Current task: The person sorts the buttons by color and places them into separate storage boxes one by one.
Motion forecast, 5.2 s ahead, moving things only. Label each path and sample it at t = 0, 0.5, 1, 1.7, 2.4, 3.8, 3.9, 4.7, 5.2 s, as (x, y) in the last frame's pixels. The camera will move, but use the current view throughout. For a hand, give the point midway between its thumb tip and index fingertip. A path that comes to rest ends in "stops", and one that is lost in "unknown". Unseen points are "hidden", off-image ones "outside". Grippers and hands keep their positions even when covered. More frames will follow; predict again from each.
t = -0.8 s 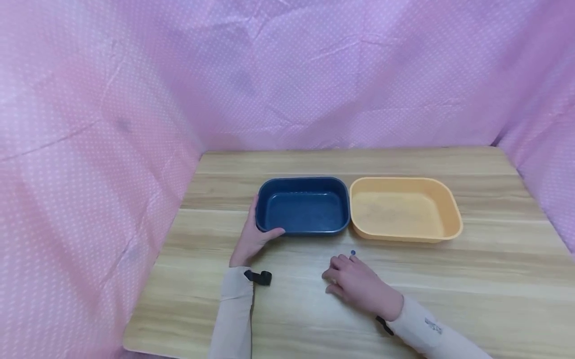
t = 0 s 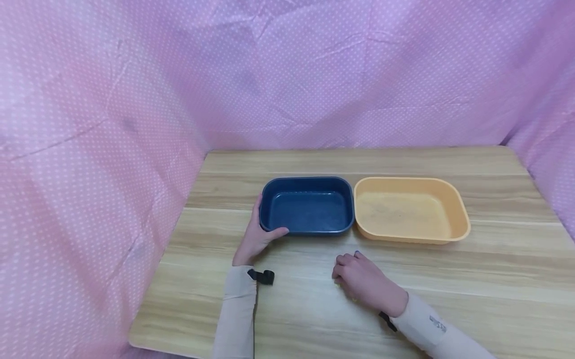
small yellow button: hidden hidden hidden hidden (328, 243) (331, 211) stops
right hand: (334, 284) (335, 283) (335, 283) (334, 282) (329, 247) (333, 213) (333, 213) (330, 210) (330, 209)

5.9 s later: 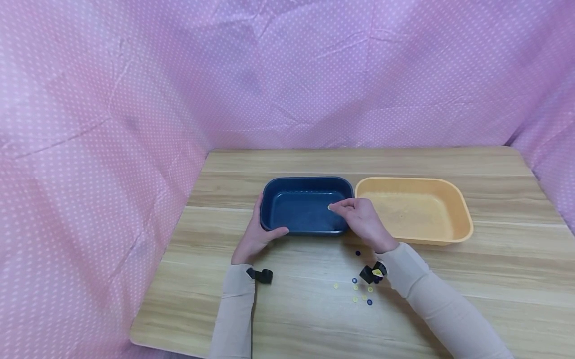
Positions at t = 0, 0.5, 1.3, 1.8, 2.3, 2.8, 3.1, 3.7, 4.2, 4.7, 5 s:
small yellow button: (330, 207) (334, 223) stops
right hand: (331, 208) (331, 208) (335, 213) (335, 225) (333, 240) (335, 258) (336, 268) (338, 278) (342, 288) (342, 291) (343, 295)

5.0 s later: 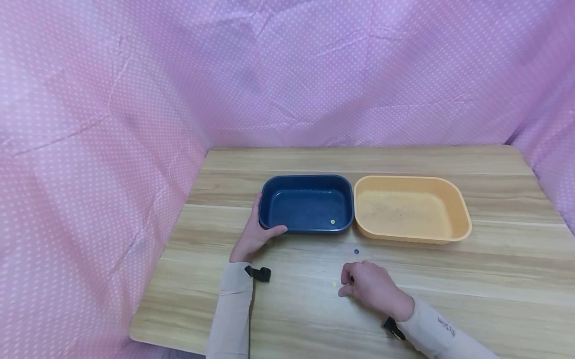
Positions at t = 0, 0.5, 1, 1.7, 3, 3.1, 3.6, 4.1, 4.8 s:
right hand: (341, 293) (344, 293) (342, 290) (345, 297) (358, 299) (358, 301) (354, 304) (355, 303) (347, 273)

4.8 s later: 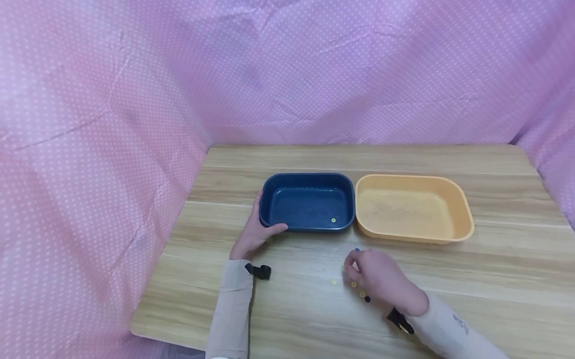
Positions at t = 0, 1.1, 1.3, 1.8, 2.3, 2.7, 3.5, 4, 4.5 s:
small yellow button: hidden (337, 207) (337, 206) (336, 202) (335, 202) (335, 202) (329, 224) stops
right hand: (348, 272) (339, 212) (338, 210) (337, 206) (337, 205) (337, 205) (338, 205) (337, 208) (332, 221)

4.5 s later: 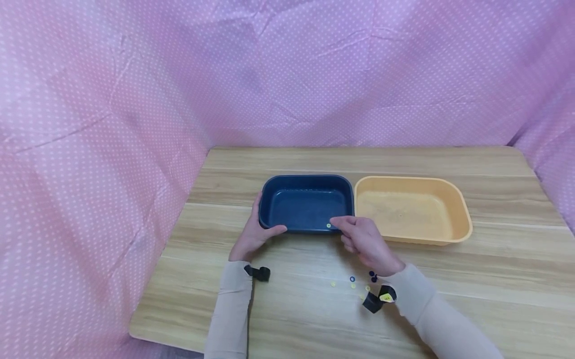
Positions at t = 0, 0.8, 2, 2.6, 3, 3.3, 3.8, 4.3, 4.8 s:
right hand: (331, 222) (328, 245) (331, 277) (332, 284) (333, 286) (332, 287) (334, 289) stops

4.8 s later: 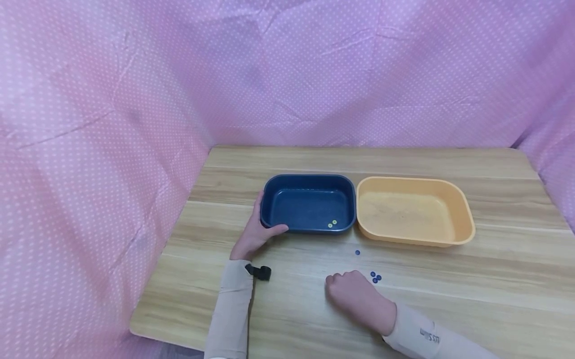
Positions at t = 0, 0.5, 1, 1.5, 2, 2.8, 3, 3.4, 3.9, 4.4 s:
small yellow button: hidden hidden hidden hidden hidden (329, 238) (330, 235) (333, 226) (336, 216) (341, 207)
right hand: (338, 291) (338, 291) (342, 285) (336, 276) (332, 262) (331, 242) (331, 239) (333, 232) (336, 219) (342, 210)

